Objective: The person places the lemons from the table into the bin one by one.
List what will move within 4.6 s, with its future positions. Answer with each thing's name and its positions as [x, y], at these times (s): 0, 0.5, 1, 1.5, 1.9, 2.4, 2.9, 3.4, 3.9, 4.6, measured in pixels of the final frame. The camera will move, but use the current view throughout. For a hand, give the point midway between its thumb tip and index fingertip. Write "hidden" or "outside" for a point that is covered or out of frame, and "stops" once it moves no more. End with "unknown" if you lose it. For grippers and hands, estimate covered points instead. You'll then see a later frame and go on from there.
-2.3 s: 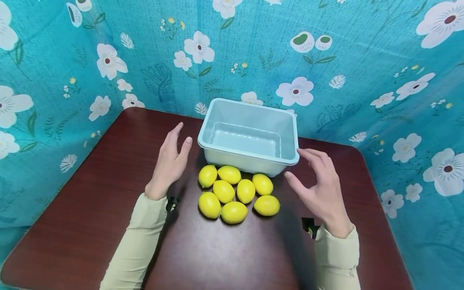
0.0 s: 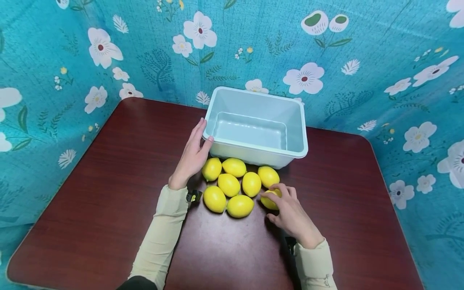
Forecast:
yellow lemon: [272, 200] [274, 202] [273, 201] [273, 201] [273, 201] [274, 201] [276, 203] [278, 198] [279, 191] [284, 179]
right hand: [269, 205] [274, 205] [272, 204] [272, 203] [272, 203] [273, 203] [275, 204] [276, 199] [276, 193] [280, 182]

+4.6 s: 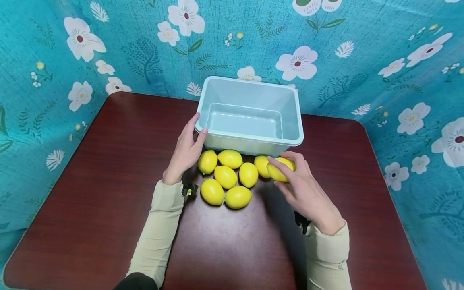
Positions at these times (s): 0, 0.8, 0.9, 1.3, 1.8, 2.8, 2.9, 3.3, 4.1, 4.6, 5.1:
yellow lemon: [280, 169] [290, 151] [291, 148] [296, 140] [293, 135] [289, 127] [288, 126] [284, 125] [278, 125] [276, 128] [253, 136]
right hand: [276, 173] [286, 155] [288, 153] [293, 144] [290, 137] [288, 128] [287, 127] [283, 126] [278, 126] [280, 127] [280, 130]

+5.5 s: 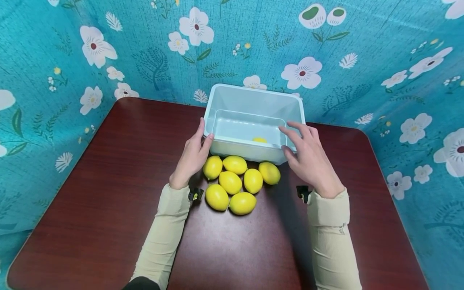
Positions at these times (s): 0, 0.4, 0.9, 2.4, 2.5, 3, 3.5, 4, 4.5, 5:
yellow lemon: [270, 173] [270, 173] [270, 173] [270, 173] [270, 173] [270, 172] [273, 173] [275, 176] [277, 180] [279, 182]
right hand: [286, 138] [286, 141] [286, 152] [269, 174] [269, 174] [269, 176] [271, 176] [274, 176] [277, 182] [278, 185]

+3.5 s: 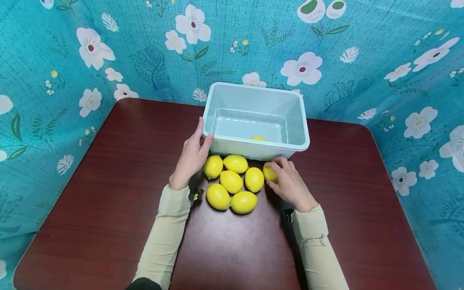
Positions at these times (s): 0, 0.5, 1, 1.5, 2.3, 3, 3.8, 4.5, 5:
yellow lemon: [273, 172] [275, 175] [277, 179] stops
right hand: [271, 175] [275, 175] [277, 180] [278, 184] [278, 183] stops

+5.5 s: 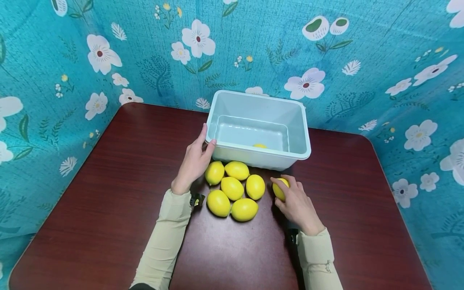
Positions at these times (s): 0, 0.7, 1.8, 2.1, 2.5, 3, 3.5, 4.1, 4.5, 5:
yellow lemon: [281, 188] [281, 188] [282, 187] [282, 186] [281, 186] [284, 184] [285, 183] [290, 180] [292, 174] [297, 167]
right hand: [278, 189] [278, 186] [279, 186] [279, 185] [278, 185] [280, 184] [280, 182] [285, 179] [287, 174] [292, 165]

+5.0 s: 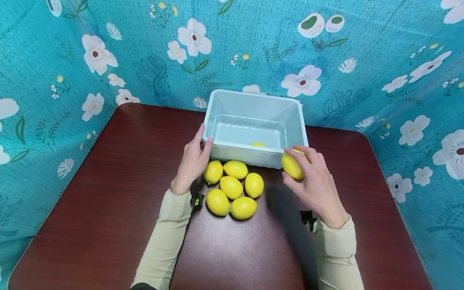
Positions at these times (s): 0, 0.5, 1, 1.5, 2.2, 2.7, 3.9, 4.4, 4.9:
yellow lemon: [294, 164] [296, 159] [298, 154] [297, 146] [297, 141] [294, 138] [289, 138] [278, 147] [278, 147]
right hand: [289, 163] [291, 157] [293, 152] [292, 145] [294, 139] stops

